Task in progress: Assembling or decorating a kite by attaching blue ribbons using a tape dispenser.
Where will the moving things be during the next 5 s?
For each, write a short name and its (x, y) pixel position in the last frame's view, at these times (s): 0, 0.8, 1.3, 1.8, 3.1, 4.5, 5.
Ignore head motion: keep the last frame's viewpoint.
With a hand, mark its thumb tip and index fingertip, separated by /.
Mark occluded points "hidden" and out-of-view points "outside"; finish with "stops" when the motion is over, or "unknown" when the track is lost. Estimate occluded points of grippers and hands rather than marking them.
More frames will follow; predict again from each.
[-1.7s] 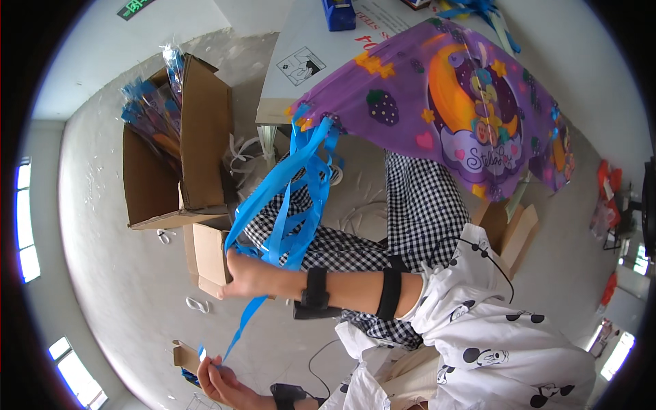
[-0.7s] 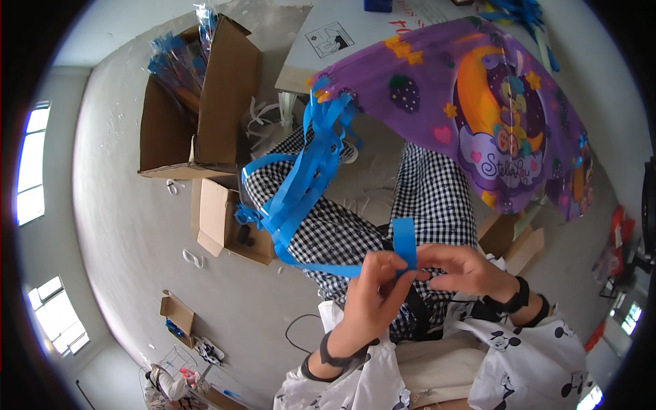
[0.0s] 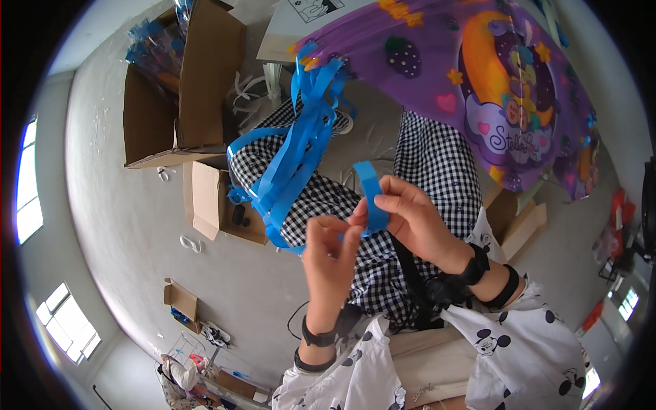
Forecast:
single blue ribbon strip: (351, 233) (329, 227) (329, 220) (327, 219) (325, 223) (326, 223) (429, 172)
left hand: (354, 225)/(342, 226) (310, 152)/(295, 142) (323, 162)/(318, 145) (322, 167)/(321, 148) (313, 167)/(314, 149) unknown
right hand: (382, 194)/(373, 197) (354, 186)/(362, 199) (347, 171)/(347, 170) (334, 180)/(333, 179) (327, 183)/(327, 182) (327, 182)/(327, 181) (491, 143)/(486, 130)

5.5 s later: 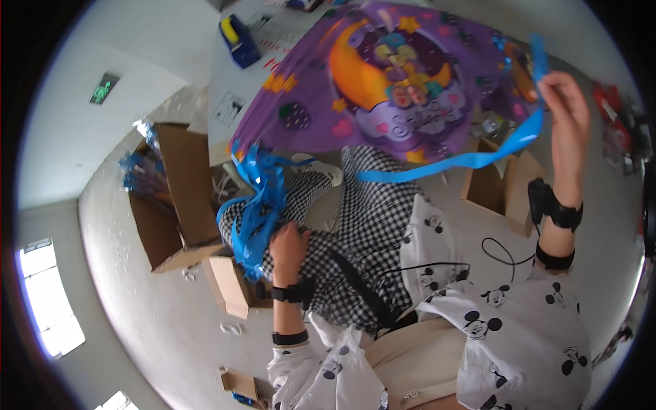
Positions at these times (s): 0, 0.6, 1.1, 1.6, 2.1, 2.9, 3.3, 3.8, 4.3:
single blue ribbon strip: (477, 160) (471, 134) (390, 36) outside hidden hidden hidden hidden hidden
purple cartoon kite sheets: (402, 82) (402, 82) (402, 82) (402, 82) (394, 83) (391, 100) (350, 94) (343, 88) (341, 83)
left hand: (309, 231)/(297, 224) (228, 228)/(222, 224) (332, 190)/(332, 180) (305, 118)/(297, 103) (285, 107)/(277, 104) (288, 103)/(267, 101) (252, 89)/(240, 84) (342, 156)/(336, 123) (334, 155)/(333, 121)
right hand: (546, 85)/(544, 76) (489, 81)/(480, 80) outside outside outside (404, 31)/(405, 8) (385, 30)/(387, 14) (446, 98)/(451, 79) (460, 80)/(465, 69)

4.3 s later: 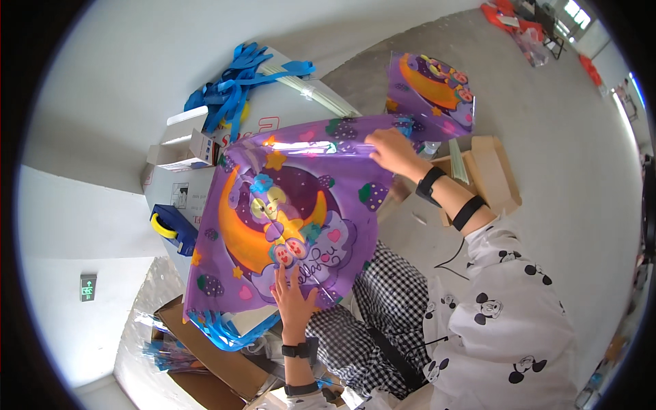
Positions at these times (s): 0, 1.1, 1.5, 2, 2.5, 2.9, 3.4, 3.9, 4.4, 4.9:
left hand: (314, 292)/(296, 267) (316, 293)/(298, 277) (331, 279)/(315, 260) (343, 292)/(317, 268) (344, 303)/(327, 273) (343, 303)/(328, 273) (341, 299)/(330, 269) (340, 293)/(327, 265) (314, 283)/(323, 277) (310, 294)/(315, 294)
right hand: (371, 156)/(368, 142) (379, 143)/(380, 131) (339, 147)/(329, 125) (291, 166)/(283, 144) (304, 142)/(300, 124) (305, 148)/(297, 142) (323, 117)/(314, 107) (347, 252)/(336, 238) (356, 246)/(352, 242) (375, 257)/(374, 257)

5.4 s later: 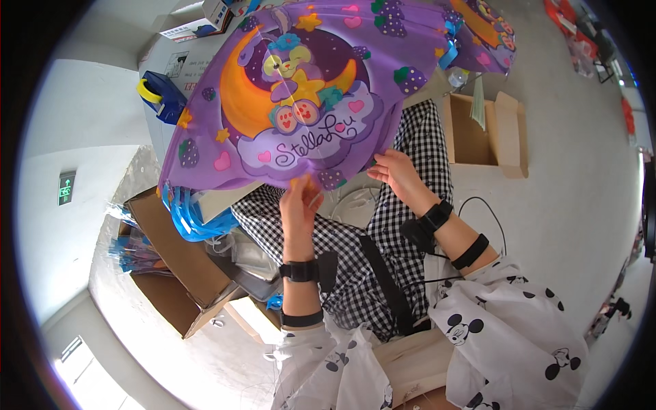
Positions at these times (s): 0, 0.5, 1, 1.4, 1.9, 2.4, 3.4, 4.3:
purple cartoon kite sheets: (293, 88) (290, 85) (292, 71) (285, 77) (295, 77) (293, 77) (281, 82) (281, 82)
blue tape dispenser: (163, 97) (163, 97) (163, 97) (163, 97) (168, 102) (166, 97) (166, 97) (137, 94)
left hand: (299, 175)/(305, 177) (318, 160)/(310, 151) (299, 143)/(295, 143) (192, 176)/(191, 181) (181, 106)/(159, 122) (173, 112)/(148, 132) (162, 107)/(146, 119) (149, 71)/(136, 79)
right hand: (375, 153)/(370, 154) (368, 133)/(364, 128) (365, 114)/(368, 102) (372, 116)/(374, 102) (378, 119)/(387, 101) (374, 124)/(381, 108) (403, 129)/(410, 124) (427, 151)/(432, 139)

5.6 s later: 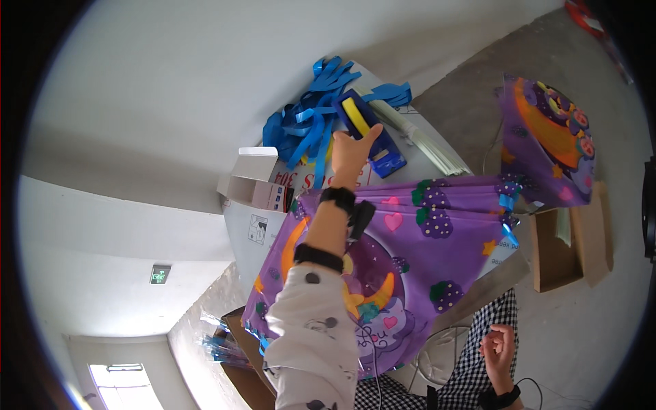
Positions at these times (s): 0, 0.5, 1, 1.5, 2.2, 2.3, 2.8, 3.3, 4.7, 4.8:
small bunch of blue ribbons: hidden (278, 135) (278, 135) (278, 135) (281, 140) (280, 139) (222, 121) (140, 93) outside outside
left hand: (373, 131)/(345, 140) (282, 161)/(274, 147) (291, 160)/(288, 146) (295, 161)/(296, 148) (294, 157)/(286, 151) (285, 147)/(283, 144) (196, 123)/(200, 120) (99, 124)/(104, 110) outside outside
right hand: (486, 337)/(493, 328) (487, 340)/(491, 333) (484, 341)/(489, 336) (485, 339)/(489, 335) (484, 338)/(487, 337) (484, 339)/(487, 337) (484, 338)/(487, 336) (482, 335)/(485, 332) outside outside

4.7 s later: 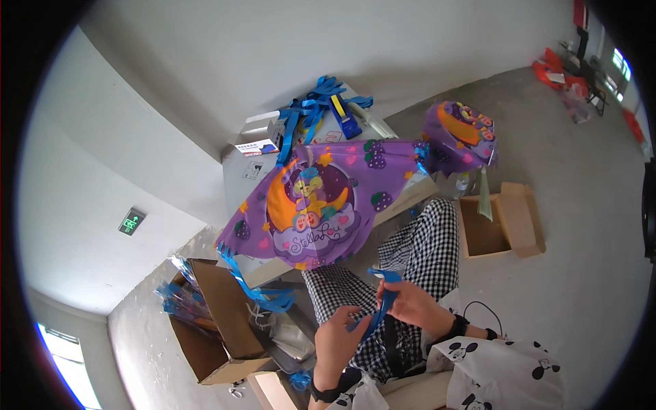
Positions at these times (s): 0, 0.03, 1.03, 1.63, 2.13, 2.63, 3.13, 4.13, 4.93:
small bunch of blue ribbons: (386, 299) (386, 300) (434, 253) (438, 176) (344, 235) (346, 231) (377, 232) stops
left hand: (368, 319)/(356, 309) (367, 321)/(355, 312) (428, 261)/(421, 243) (404, 251)/(403, 236) (348, 249)/(353, 251) (351, 248)/(350, 251) (359, 246)/(365, 248) (367, 254)/(363, 255) (355, 250)/(353, 251)
right hand: (388, 285)/(386, 284) (391, 281)/(389, 281) (445, 251)/(423, 249) (439, 198)/(427, 198) (360, 258)/(358, 254) (356, 253)/(354, 250) (379, 253)/(375, 250) (385, 250)/(383, 246) (399, 239)/(394, 236)

